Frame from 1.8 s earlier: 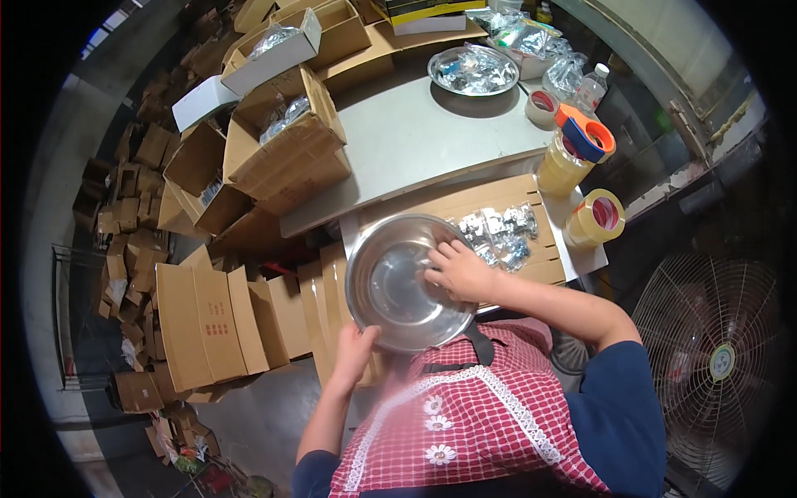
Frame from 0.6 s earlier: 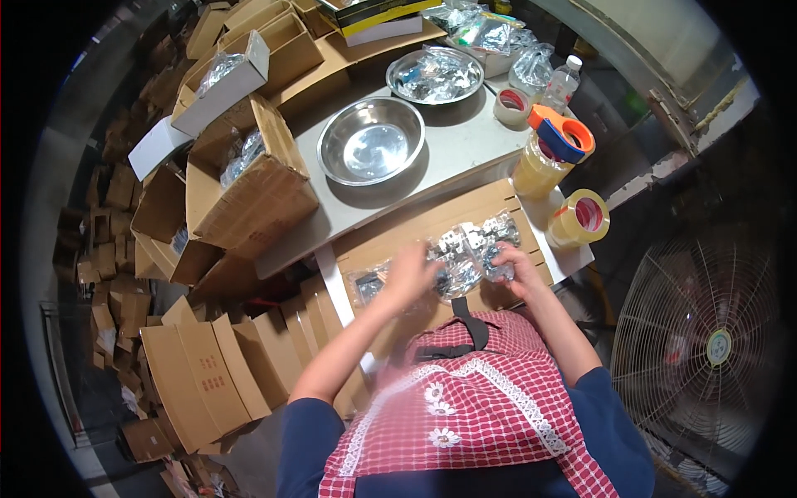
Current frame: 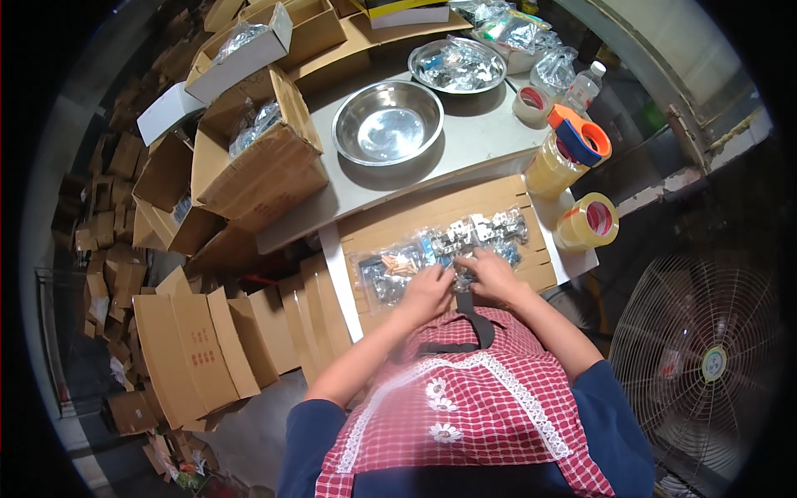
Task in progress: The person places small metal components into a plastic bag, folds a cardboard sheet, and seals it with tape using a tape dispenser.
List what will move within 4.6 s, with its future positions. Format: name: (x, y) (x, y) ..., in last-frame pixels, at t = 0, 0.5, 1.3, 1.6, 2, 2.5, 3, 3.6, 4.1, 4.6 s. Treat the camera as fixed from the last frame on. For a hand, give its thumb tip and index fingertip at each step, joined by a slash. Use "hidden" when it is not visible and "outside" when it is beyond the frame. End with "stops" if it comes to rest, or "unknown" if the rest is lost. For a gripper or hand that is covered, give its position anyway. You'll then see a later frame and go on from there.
small bag of metal parts: (462, 273) (457, 277) (459, 266) (474, 256) (474, 263) (468, 261) (410, 281) (407, 286) (408, 288) (414, 281)
left hand: (446, 289)/(449, 275) (418, 269)/(412, 260) (452, 292)/(446, 283) (444, 266)/(444, 254) (452, 244)/(459, 243) (457, 263)/(451, 248) (378, 280)/(369, 266) (395, 295)/(391, 286) (399, 295)/(396, 284) (420, 291)/(414, 282)
right hand: (473, 281)/(460, 261) (470, 276)/(464, 260) (465, 266)/(464, 248) (477, 256)/(482, 238) (477, 257)/(472, 238) (472, 264)/(468, 241) (441, 280)/(439, 264) (440, 286)/(443, 279) (442, 298)/(431, 280) (468, 265)/(469, 257)

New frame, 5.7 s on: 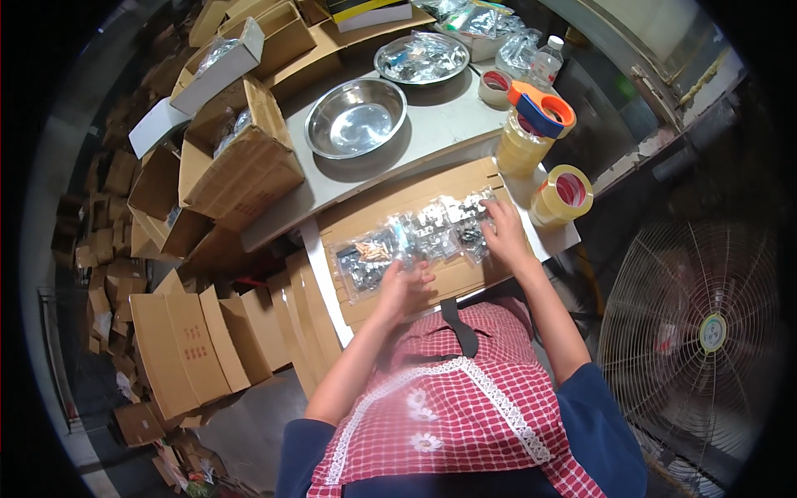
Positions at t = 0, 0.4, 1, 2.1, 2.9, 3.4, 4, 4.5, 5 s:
left hand: (419, 272)/(413, 257) (431, 293)/(434, 265) (382, 265)/(375, 242) (402, 302)/(406, 282) (389, 305)/(398, 291) (398, 322)/(407, 308) stops
right hand: (480, 223)/(481, 198) (430, 287)/(429, 273) (462, 216)/(461, 200) (464, 288)/(455, 278) (443, 295)/(436, 283) (483, 268)/(491, 262) (467, 258)/(472, 254) (425, 259)/(425, 253) (402, 257)/(411, 256)

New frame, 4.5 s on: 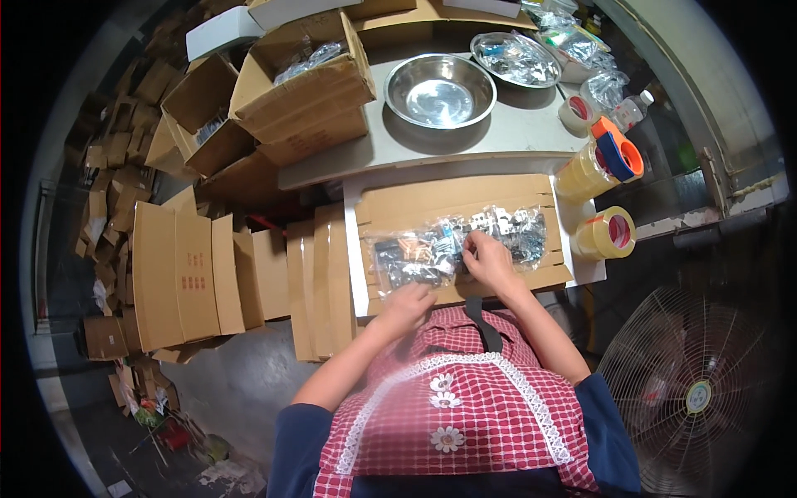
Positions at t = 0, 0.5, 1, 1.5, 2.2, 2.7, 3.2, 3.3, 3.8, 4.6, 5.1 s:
left hand: (427, 307)/(435, 297) (428, 306)/(437, 297) (420, 296)/(431, 287) (420, 208)/(420, 186) (448, 260)/(447, 228) (441, 283)/(449, 232) (455, 278)/(447, 231) (455, 274)/(445, 231) (453, 285)/(447, 226) (433, 290)/(429, 231) (413, 294)/(410, 236)
right hand: (467, 251)/(468, 245) (446, 242)/(453, 244) (490, 295)/(490, 288) (490, 288)/(494, 283) (488, 270)/(497, 267) (514, 275)/(495, 229) (503, 275)/(494, 229) (503, 274)/(493, 224) (494, 280)/(480, 226) (487, 274)/(471, 224) (467, 260)/(468, 256)

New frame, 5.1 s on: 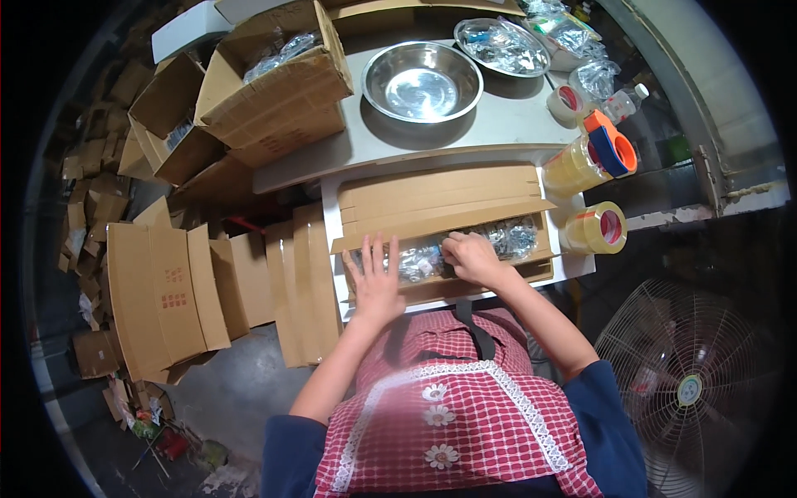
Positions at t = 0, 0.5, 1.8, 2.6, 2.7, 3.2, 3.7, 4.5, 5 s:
left hand: (398, 296)/(391, 238) (401, 290)/(392, 225) (419, 276)/(407, 235) (429, 282)/(418, 223) (431, 281)/(420, 222) (436, 279)/(441, 235) (442, 275)/(439, 225) (405, 222)/(409, 201) (434, 240)/(411, 203)
right hand: (452, 258)/(452, 254) (538, 219)/(540, 221) (482, 261)/(481, 221) (473, 274)/(463, 213) (473, 273)/(462, 208) (461, 275)/(444, 231) (453, 270)/(446, 217) (463, 245)/(453, 229) (461, 238)/(454, 230)

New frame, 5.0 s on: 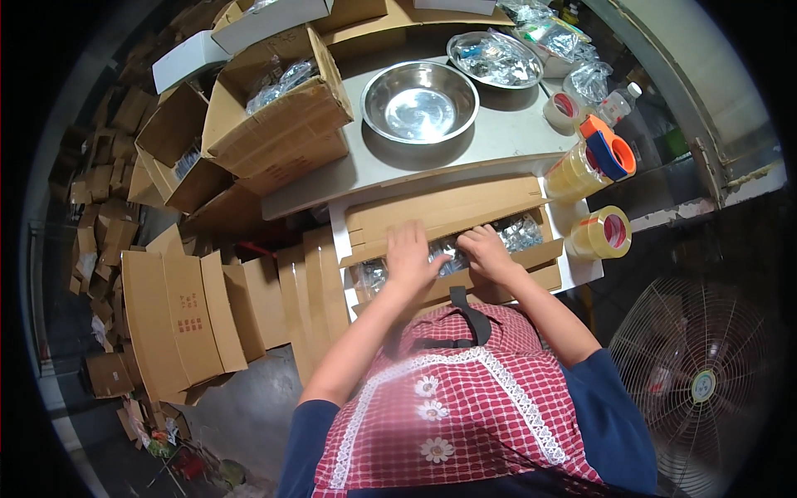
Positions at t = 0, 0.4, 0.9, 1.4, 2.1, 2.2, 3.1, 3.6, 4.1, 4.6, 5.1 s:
orange and blue tape dispenser: (608, 148) (608, 148) (608, 148) (608, 148) (608, 148) (608, 148) (608, 148) (608, 148) (610, 148) (482, 222) (455, 212)
left hand: (443, 256)/(419, 221) (446, 266)/(420, 225) (447, 260)/(437, 226) (445, 293)/(435, 242) (449, 296)/(449, 253) (449, 293)/(450, 251) (451, 297)/(453, 259) (454, 295)/(455, 258) stops
right hand: (469, 253)/(462, 245) (469, 253)/(465, 249) (474, 294)/(455, 268) (469, 286)/(462, 226) (468, 286)/(461, 245) (469, 285)/(462, 245) (498, 278)/(499, 247) (594, 239)/(608, 220) (615, 177)/(624, 156) (495, 230)/(491, 199) (450, 204)/(462, 200)

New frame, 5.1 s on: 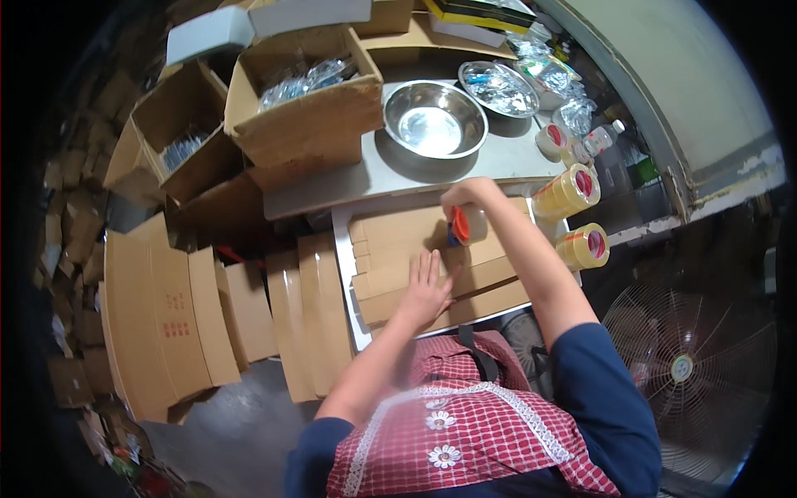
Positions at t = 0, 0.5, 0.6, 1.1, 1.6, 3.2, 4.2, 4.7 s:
orange and blue tape dispenser: (458, 225) (485, 288) (489, 301) (485, 307) (484, 308) (482, 311) (552, 277) (596, 172)
right hand: (452, 218)/(461, 215) (480, 283)/(486, 272) (484, 308)/(491, 289) (480, 321)/(488, 296) (477, 322)/(488, 295) (475, 333)/(484, 301) (548, 275)/(551, 261) (591, 202)/(587, 189)

